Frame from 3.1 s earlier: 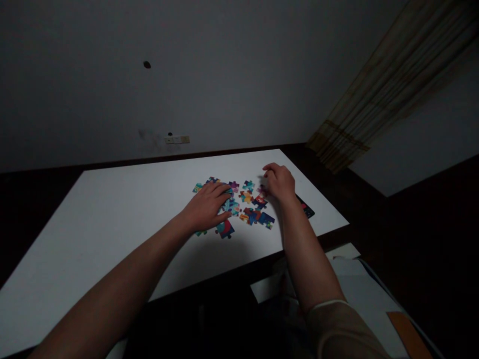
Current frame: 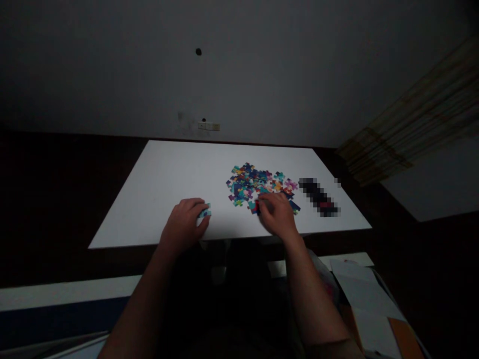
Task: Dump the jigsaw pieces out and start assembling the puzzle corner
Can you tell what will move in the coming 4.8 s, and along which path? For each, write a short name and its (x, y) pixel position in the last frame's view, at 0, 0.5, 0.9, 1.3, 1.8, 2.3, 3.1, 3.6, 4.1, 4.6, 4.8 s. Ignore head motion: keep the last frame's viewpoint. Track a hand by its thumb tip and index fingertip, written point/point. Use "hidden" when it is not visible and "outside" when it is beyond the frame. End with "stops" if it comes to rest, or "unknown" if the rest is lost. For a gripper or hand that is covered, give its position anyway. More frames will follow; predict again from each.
red and teal puzzle piece: (258, 206) hidden hidden hidden hidden (264, 214) stops
left hand: (208, 216)/(211, 207) (206, 218)/(209, 214) (203, 217)/(205, 215) (205, 220)/(205, 204) (202, 217)/(204, 207) (205, 216)/(205, 206) (206, 215)/(209, 202) (207, 213)/(210, 200) (206, 213)/(206, 199) stops
right hand: (263, 202)/(256, 199) (250, 198)/(247, 197) (230, 190)/(235, 180) (235, 193)/(233, 184) (258, 199)/(252, 191) (280, 203)/(272, 197) (262, 206)/(262, 198) (272, 200)/(267, 198) (269, 185)/(265, 183) (261, 183)/(262, 181) (268, 187)/(264, 185)

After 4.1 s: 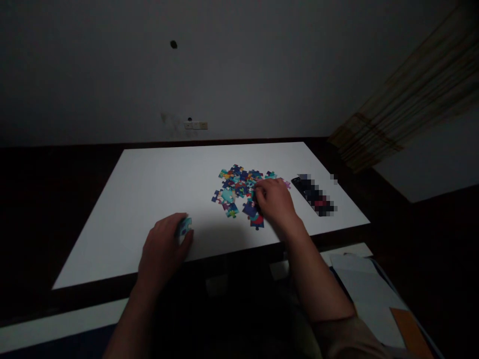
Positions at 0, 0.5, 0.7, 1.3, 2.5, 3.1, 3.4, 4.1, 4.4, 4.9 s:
light blue and maroon puzzle piece: hidden hidden (256, 184) (203, 226) (198, 228) (198, 224) (198, 222) (198, 222) (198, 222) (195, 226)
left hand: (190, 232)/(189, 216) (187, 234)/(185, 218) (186, 236)/(184, 218) (169, 265)/(177, 250) (172, 263)/(179, 242) stops
right hand: (258, 191)/(254, 189) (250, 189)/(251, 186) (258, 194)/(253, 191) (210, 242)/(202, 241) (195, 239)/(187, 231) (193, 226)/(198, 222) (191, 222)/(198, 219) unknown

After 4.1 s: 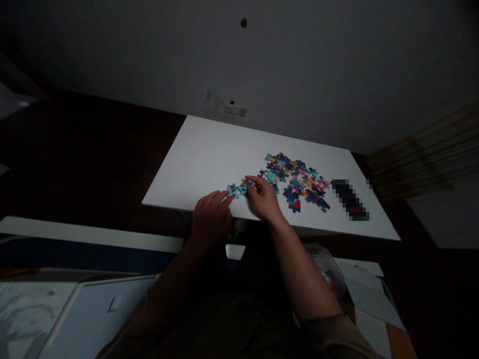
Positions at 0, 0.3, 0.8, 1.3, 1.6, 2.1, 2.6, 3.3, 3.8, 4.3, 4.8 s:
left hand: (228, 211)/(236, 197) (227, 210)/(236, 197) (228, 211)/(235, 197) (232, 210)/(238, 197) (249, 207)/(254, 197) (248, 200)/(249, 190) (248, 201)/(253, 193) (247, 201)/(252, 194) stops

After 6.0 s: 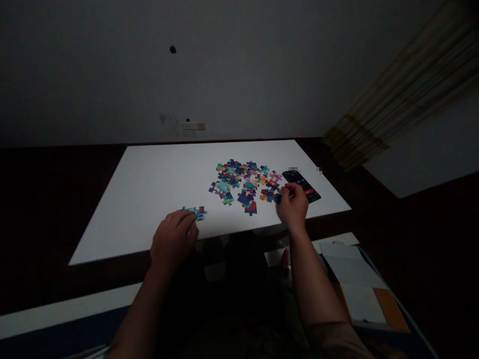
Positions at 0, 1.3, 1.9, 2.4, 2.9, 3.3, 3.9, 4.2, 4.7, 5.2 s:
navy blue edge puzzle piece: (278, 197) (263, 206) hidden hidden hidden hidden hidden hidden hidden hidden
indigo and teal puzzle piece: (245, 198) (245, 198) (245, 198) (245, 198) (230, 197) stops
right hand: (288, 190)/(286, 186) (270, 204)/(263, 198) (251, 210)/(247, 202) (259, 205)/(252, 201) (241, 210)/(235, 200) (246, 208)/(241, 201) (260, 207)/(258, 195) (252, 211)/(254, 197) (253, 198)/(249, 188) (246, 198)/(242, 189)

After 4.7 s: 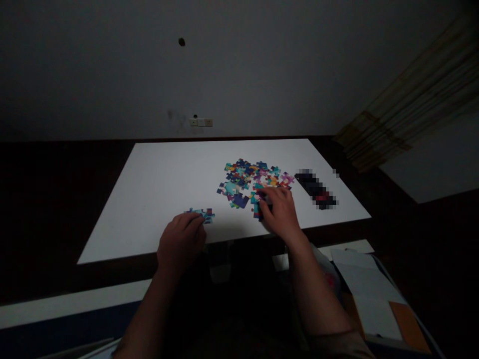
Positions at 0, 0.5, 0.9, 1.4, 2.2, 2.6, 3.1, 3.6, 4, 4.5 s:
teal, yellow and orange puzzle piece: (230, 167) (230, 167) (230, 167) (230, 167) (226, 169) (243, 195) (228, 214) (213, 217) (212, 219) (216, 220)
right hand: (264, 202)/(260, 192) (257, 201)/(253, 192) (243, 185)/(232, 176) (259, 192)/(248, 190) (230, 170)/(224, 161) (244, 198)/(237, 192) (229, 212)/(225, 211) (211, 213)/(213, 212) (218, 211)/(215, 210) (289, 196)/(283, 189)

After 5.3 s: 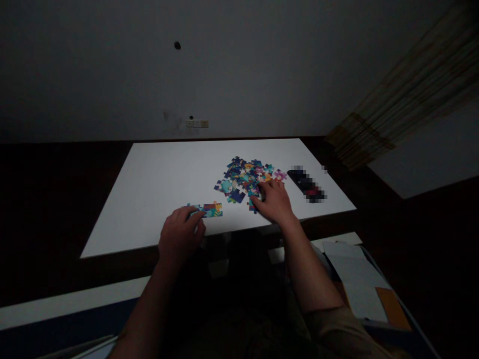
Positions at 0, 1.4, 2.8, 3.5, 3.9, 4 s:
teal and purple puzzle piece: (259, 191) (223, 212) stops
left hand: (201, 222)/(206, 213) (192, 230)/(198, 221) (227, 242)/(231, 223) (225, 243)/(230, 224) stops
right hand: (254, 196)/(257, 185) (224, 212)/(221, 208) (279, 211)/(273, 203) (262, 212)/(264, 198) (253, 214)/(256, 203) (253, 214)/(256, 203)

